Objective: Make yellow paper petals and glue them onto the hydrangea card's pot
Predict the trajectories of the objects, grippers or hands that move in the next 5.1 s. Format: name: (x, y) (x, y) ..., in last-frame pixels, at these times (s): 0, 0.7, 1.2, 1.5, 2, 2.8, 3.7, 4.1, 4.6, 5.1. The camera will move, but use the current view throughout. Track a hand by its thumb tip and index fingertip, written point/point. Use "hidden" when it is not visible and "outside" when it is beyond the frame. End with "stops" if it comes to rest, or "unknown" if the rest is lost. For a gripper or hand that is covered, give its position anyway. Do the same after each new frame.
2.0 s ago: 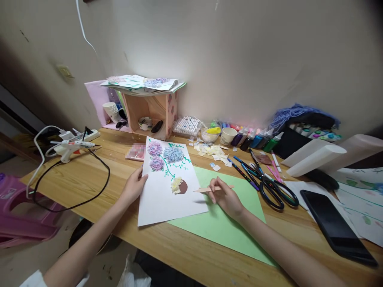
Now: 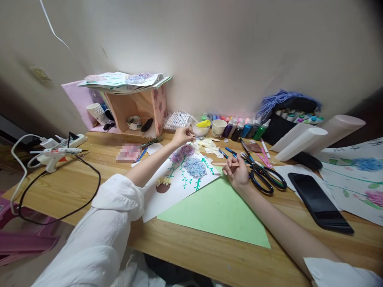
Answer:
wooden stick tool: (227, 164) (186, 186) (170, 190) (168, 190) (165, 176) (179, 180) (214, 143) (214, 144) (205, 150) (198, 175)
yellow paper petal: (193, 134) (156, 183) (155, 183) (152, 184) hidden hidden hidden hidden hidden hidden
yellow paper petal: hidden hidden hidden hidden hidden hidden hidden (207, 149) (187, 156) (174, 184)
left hand: (196, 139)/(193, 135) (156, 183)/(155, 184) (156, 183)/(156, 184) (148, 171)/(149, 173) (137, 170)/(133, 163) (147, 174)/(145, 174) (153, 165)/(154, 162) (169, 158)/(174, 158) (177, 164)/(178, 162) (174, 179)/(174, 181)
right hand: (238, 152)/(232, 166) (184, 181)/(180, 191) (165, 187)/(165, 196) (163, 185)/(164, 196) (157, 168)/(162, 181) (172, 173)/(178, 185) (210, 149)/(210, 147) (211, 149)/(210, 148) (191, 153)/(197, 152) (202, 166)/(189, 171)

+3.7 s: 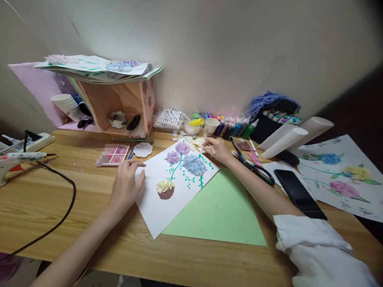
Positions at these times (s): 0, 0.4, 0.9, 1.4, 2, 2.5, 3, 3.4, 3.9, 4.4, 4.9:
wooden stick tool: (208, 143) (208, 144) (203, 153) (197, 180) (187, 200) (175, 180) (179, 184) (180, 171) (211, 142) (212, 143) (196, 165)
yellow paper petal: hidden (202, 150) (184, 159) (170, 191) (171, 190) hidden hidden hidden hidden hidden hidden
yellow paper petal: hidden hidden hidden hidden hidden hidden hidden hidden hidden (205, 147) (179, 172)
left hand: (144, 171)/(145, 167) (163, 163)/(169, 162) (173, 170)/(174, 166) (170, 186)/(169, 188) (171, 184)/(170, 186) (157, 162)/(157, 171) (155, 162)/(157, 171) (155, 162)/(157, 171) (157, 162)/(158, 171) (158, 162)/(158, 171) (173, 174)/(173, 174)
right hand: (205, 150)/(204, 148) (205, 150)/(204, 148) (189, 156)/(194, 155) (202, 170)/(187, 176) (185, 196)/(183, 208) (169, 164)/(176, 184) (172, 172)/(178, 192) (177, 155)/(180, 175) (211, 139)/(208, 145) (208, 149)/(207, 148) (182, 170)/(189, 168)

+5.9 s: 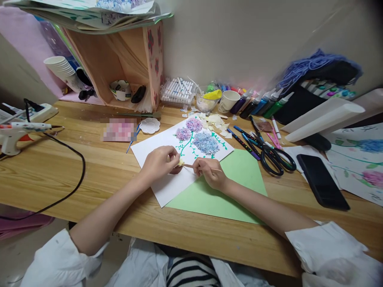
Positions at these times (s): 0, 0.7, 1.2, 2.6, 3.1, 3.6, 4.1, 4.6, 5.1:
wooden stick tool: (202, 168) (197, 161) (188, 163) (223, 126) (195, 160) (199, 172) (186, 153) (189, 165) (215, 119)
yellow paper petal: hidden hidden hidden (211, 124) (179, 161) (178, 165) (174, 162) hidden hidden
left hand: (179, 156)/(176, 160) (160, 141)/(162, 145) (159, 141)/(161, 145) (160, 142)/(163, 145) (182, 158)/(179, 163) (178, 165)/(176, 167) (171, 147)/(170, 153) (169, 146)/(168, 153) (166, 142)/(166, 149)
right hand: (200, 161)/(197, 176) (196, 149)/(197, 169) (180, 155)/(188, 169) (214, 126)/(215, 126) (191, 166)/(188, 168) (199, 165)/(193, 178) (177, 144)/(185, 164) (181, 153)/(186, 170) (207, 109)/(200, 124)

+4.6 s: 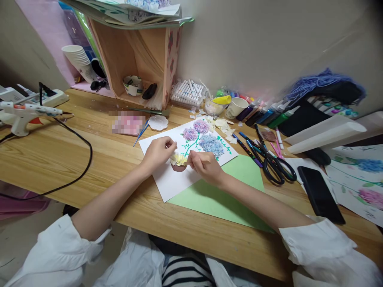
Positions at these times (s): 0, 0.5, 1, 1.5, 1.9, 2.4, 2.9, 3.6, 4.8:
wooden stick tool: (196, 163) (227, 121) (224, 125) (198, 156) (203, 163) (197, 163) (197, 162) (197, 164) (230, 124)
yellow paper petal: hidden hidden (215, 123) (186, 158) (179, 160) (165, 158) (176, 161) (179, 161) hidden
left hand: (176, 143)/(175, 150) (175, 138)/(173, 146) (175, 139)/(173, 147) (190, 153)/(185, 160) (176, 158)/(174, 160) (165, 155)/(162, 158) (175, 159)/(173, 161) (176, 161)/(174, 162) (172, 140)/(167, 151)
right hand: (190, 151)/(192, 168) (221, 111)/(211, 125) (217, 126)/(217, 126) (196, 163)/(191, 165) (206, 156)/(196, 170) (194, 154)/(191, 170) (194, 153)/(192, 169) (194, 156)/(192, 170) (224, 123)/(225, 125)

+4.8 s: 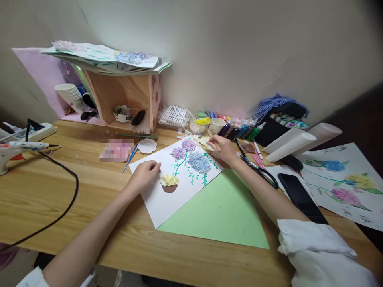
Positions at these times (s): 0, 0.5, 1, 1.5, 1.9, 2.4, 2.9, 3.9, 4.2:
wooden stick tool: (213, 143) (213, 140) (210, 139) (218, 148) (225, 158) (197, 185) (199, 187) (186, 194) (185, 194)
yellow paper petal: hidden hidden hidden (212, 149) (214, 157) (181, 186) (162, 197) (162, 192) (161, 192)
left hand: (161, 163)/(158, 174) (161, 162)/(159, 173) (148, 157)/(148, 154) (159, 161)/(162, 160) (167, 165)/(170, 165) (182, 183)/(178, 186) (161, 193)/(160, 191) stops
right hand: (207, 142)/(209, 144) (208, 141)/(207, 140) (208, 141)/(207, 141) (216, 148)/(215, 153) (216, 157)/(219, 161) (190, 189)/(192, 195) (202, 184)/(188, 187) (184, 189)/(181, 200) (181, 190)/(178, 200)

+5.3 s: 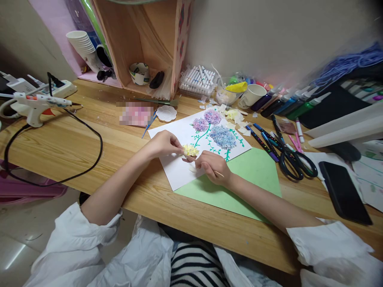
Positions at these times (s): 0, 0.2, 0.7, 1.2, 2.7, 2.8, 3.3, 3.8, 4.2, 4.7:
wooden stick tool: (206, 167) (206, 164) (193, 146) (260, 114) (212, 148) (211, 149) (205, 162) (204, 159) (214, 165) (199, 157)
yellow paper petal: hidden hidden hidden hidden (198, 148) (196, 148) (176, 161) (179, 157) (182, 156) (182, 152)
left hand: (183, 152)/(182, 152) (184, 147)/(180, 150) (179, 139)/(172, 147) (177, 136)/(170, 145) (202, 141)/(196, 148) (196, 145)/(191, 148) (174, 163)/(171, 163) (174, 157)/(172, 159) (179, 155)/(176, 156) (181, 152)/(175, 155)
right hand: (203, 163)/(197, 171) (204, 158)/(199, 169) (193, 123)/(195, 144) (261, 108)/(249, 118) (208, 153)/(204, 157) (206, 155)/(201, 156) (203, 159)/(196, 168) (202, 154)/(194, 163) (209, 159)/(199, 169) (197, 148)/(197, 163)

